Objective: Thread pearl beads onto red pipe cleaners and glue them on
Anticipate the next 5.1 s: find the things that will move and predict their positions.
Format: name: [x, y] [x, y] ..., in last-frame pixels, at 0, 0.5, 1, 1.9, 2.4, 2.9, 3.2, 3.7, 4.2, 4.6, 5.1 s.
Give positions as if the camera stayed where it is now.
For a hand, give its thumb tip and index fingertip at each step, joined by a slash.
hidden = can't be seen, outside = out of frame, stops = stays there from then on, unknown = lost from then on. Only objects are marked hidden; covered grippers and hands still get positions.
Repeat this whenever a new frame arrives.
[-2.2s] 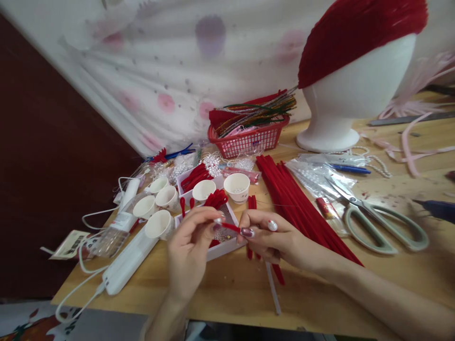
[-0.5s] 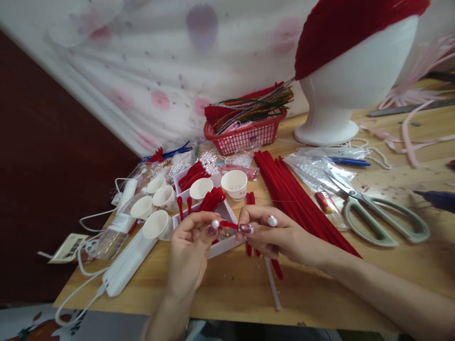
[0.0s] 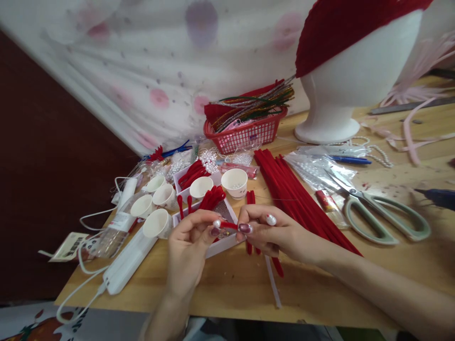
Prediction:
bent red pipe cleaner: [270, 238] [268, 239] [268, 239] [268, 239] [265, 235] [271, 236] [272, 237] [271, 240] [272, 246] [274, 249] [281, 251]
large white pearl bead: [217, 224] [222, 227] [225, 226] [226, 225] [230, 215] [239, 207] [240, 204] [240, 205] [234, 211] [235, 210] [237, 214]
left hand: [220, 223]/[215, 218] [224, 227]/[223, 223] [226, 225]/[227, 221] [224, 224]/[230, 223] [216, 203]/[223, 199] [251, 185]/[249, 179] [249, 192]/[247, 186] [235, 176]/[234, 181] [232, 195]/[231, 205] [235, 200]/[235, 206] [230, 200]/[234, 207]
right hand: [240, 233]/[244, 237] [240, 236]/[244, 238] [239, 235]/[241, 238] [235, 224]/[237, 233] [235, 223]/[234, 232] [246, 211]/[242, 222] [248, 215]/[243, 220] [244, 211]/[236, 220] [240, 215]/[239, 231] [238, 215]/[240, 227] [238, 219]/[242, 233]

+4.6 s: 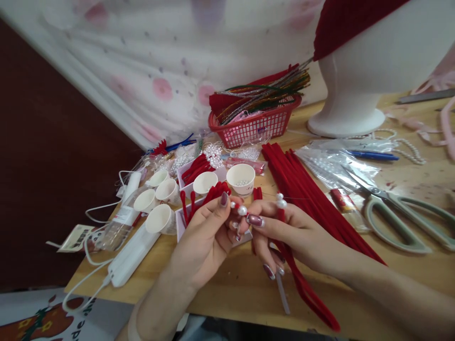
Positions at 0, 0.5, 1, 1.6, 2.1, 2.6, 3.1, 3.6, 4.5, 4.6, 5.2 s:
bent red pipe cleaner: [289, 258] [297, 262] [299, 263] [272, 251] [268, 254] [271, 254] [273, 256] [279, 249] [278, 253] [277, 255] [277, 248]
large white pearl bead: [242, 210] [244, 214] [243, 218] [238, 217] [235, 228] [239, 237] [240, 239] [235, 232] [238, 232] [238, 233] [242, 236]
small white pearl bead: [233, 205] [233, 209] [237, 213] [235, 213] [230, 225] [234, 234] [235, 236] [228, 230] [232, 227] [232, 228] [236, 235]
left hand: [243, 199]/[242, 205] [237, 199]/[241, 207] [235, 203]/[242, 210] [237, 211]/[236, 208] [234, 228]/[233, 225] [234, 237]/[237, 234] [236, 235]/[240, 238] [231, 229]/[230, 230] [233, 229]/[231, 220] [234, 230]/[231, 220] [240, 234]/[238, 229]
right hand: [246, 216]/[247, 229] [246, 220]/[250, 236] [245, 224]/[249, 243] [244, 223]/[245, 238] [235, 246]/[233, 267] [238, 253]/[235, 278] [238, 255]/[235, 281] [243, 242]/[232, 240] [251, 240]/[236, 244] [250, 241]/[236, 244] [254, 238]/[239, 248]

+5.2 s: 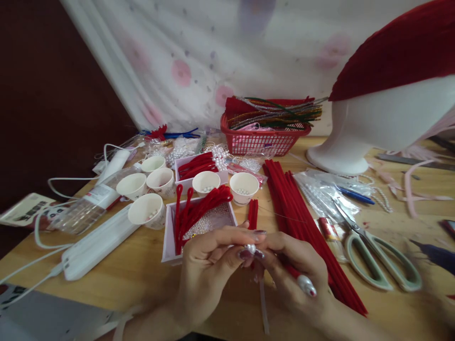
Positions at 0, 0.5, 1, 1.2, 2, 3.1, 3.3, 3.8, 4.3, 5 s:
bent red pipe cleaner: [290, 269] [292, 278] [287, 269] [283, 274] [286, 272] [276, 268] [277, 273] [281, 272] [289, 272] [287, 269]
large white pearl bead: [252, 249] [249, 246] [248, 246] [246, 242] [247, 246] [248, 253] [248, 258] [251, 258] hidden hidden
small white pearl bead: [248, 247] [246, 244] [244, 243] [241, 238] [243, 243] [243, 249] [240, 256] [238, 252] [239, 262] [238, 257]
left hand: [250, 246]/[255, 242] [248, 243]/[253, 240] [243, 242]/[247, 239] [242, 238]/[244, 235] [244, 244]/[248, 241] [247, 254]/[245, 247] [242, 258]/[246, 253] [240, 252]/[243, 251] [240, 262]/[239, 259] [243, 259]/[238, 256]
right hand: [258, 252]/[247, 262] [255, 251]/[241, 254] [251, 252]/[241, 259] [248, 254]/[238, 273] [251, 256]/[236, 279] [250, 265]/[235, 259] [251, 266]/[235, 267] [253, 268]/[241, 273] [248, 263]/[243, 279] [246, 259]/[240, 272]

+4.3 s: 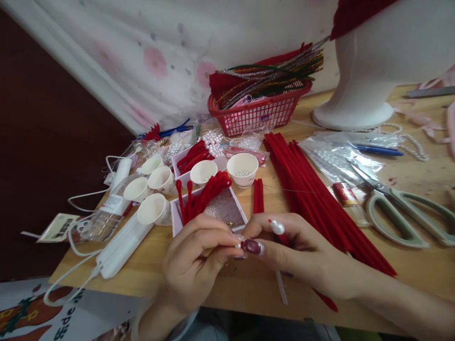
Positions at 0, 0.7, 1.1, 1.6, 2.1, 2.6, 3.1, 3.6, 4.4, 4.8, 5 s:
bent red pipe cleaner: [291, 248] [289, 246] [288, 247] [294, 254] [293, 264] [301, 272] [303, 280] [305, 280] [298, 278] [294, 268] [290, 264]
small white pearl bead: [238, 245] [236, 241] [237, 238] [227, 232] hidden hidden hidden hidden hidden hidden [228, 220]
left hand: [240, 246]/[238, 243] [241, 242]/[237, 240] [241, 238]/[241, 236] [229, 232]/[226, 232] [233, 225]/[237, 225] [243, 250]/[242, 249] [243, 252]/[247, 257] [240, 258]/[237, 260] [234, 252]/[231, 255] [219, 208]/[224, 191] [230, 209]/[242, 190]
right hand: [241, 246]/[245, 261] [242, 242]/[241, 255] [254, 247]/[243, 262] [251, 241]/[260, 259] [246, 244]/[249, 256] [247, 254]/[261, 280] [246, 262]/[263, 287] [246, 261]/[264, 289] [242, 254]/[261, 282] [245, 237]/[259, 264] [250, 243]/[277, 261]

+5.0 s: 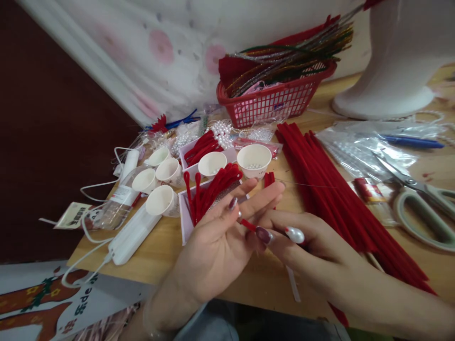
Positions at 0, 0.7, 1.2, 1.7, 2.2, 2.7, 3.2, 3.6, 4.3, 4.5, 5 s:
bent red pipe cleaner: [313, 265] [307, 262] [303, 260] [301, 260] [302, 258] [283, 256] [287, 256] [291, 254] [288, 253] [287, 256] [297, 259]
large white pearl bead: hidden hidden hidden hidden [251, 212] [252, 225] [249, 220] [249, 217] [250, 214] [249, 218] [252, 224]
left hand: [242, 203]/[256, 183] [245, 199]/[259, 178] [245, 198]/[259, 179] [246, 200]/[260, 182] [252, 201]/[260, 192] [242, 202]/[243, 204] [243, 208]/[243, 209] [249, 209]/[247, 207] [251, 215]/[250, 202] [240, 211]/[241, 208] [249, 215]/[251, 215]
right hand: [266, 240]/[297, 261] [260, 236]/[290, 256] [262, 232]/[290, 253] [261, 233]/[287, 255] [258, 226]/[260, 249] [254, 229]/[256, 244] [255, 226]/[257, 243] [255, 226]/[252, 236] [255, 222]/[250, 227] [255, 227]/[254, 230] [258, 231]/[254, 250]

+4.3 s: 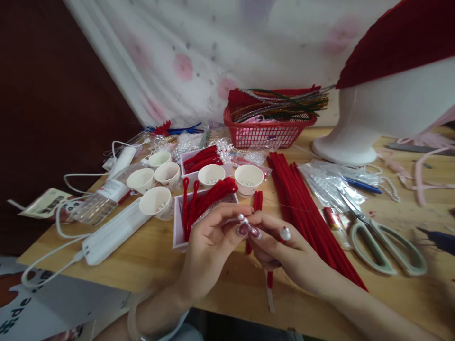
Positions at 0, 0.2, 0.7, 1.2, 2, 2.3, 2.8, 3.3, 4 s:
bent red pipe cleaner: [274, 256] [273, 258] [281, 259] [282, 260] [279, 285] [277, 282] [276, 280] [277, 283] [282, 280]
large white pearl bead: [245, 222] [245, 225] [248, 229] [250, 224] [265, 233] [252, 230] [253, 233] [254, 236] [255, 232]
small white pearl bead: [241, 217] [241, 220] [244, 219] [246, 219] [267, 228] [249, 223] [250, 226] [252, 231] [252, 225]
left hand: [247, 222]/[247, 211] [239, 217]/[240, 215] [248, 221]/[249, 221] [255, 228]/[255, 211] [279, 238]/[290, 227] [252, 220]/[260, 216] [252, 222]/[261, 224] [251, 227]/[261, 231] [257, 222]/[259, 223]
right hand: [249, 229]/[243, 234] [249, 232]/[245, 237] [252, 236]/[244, 254] [254, 231]/[258, 251] [241, 276]/[249, 261] [250, 245]/[248, 254] [250, 244]/[253, 267] [251, 244]/[257, 277] [254, 242]/[253, 271]

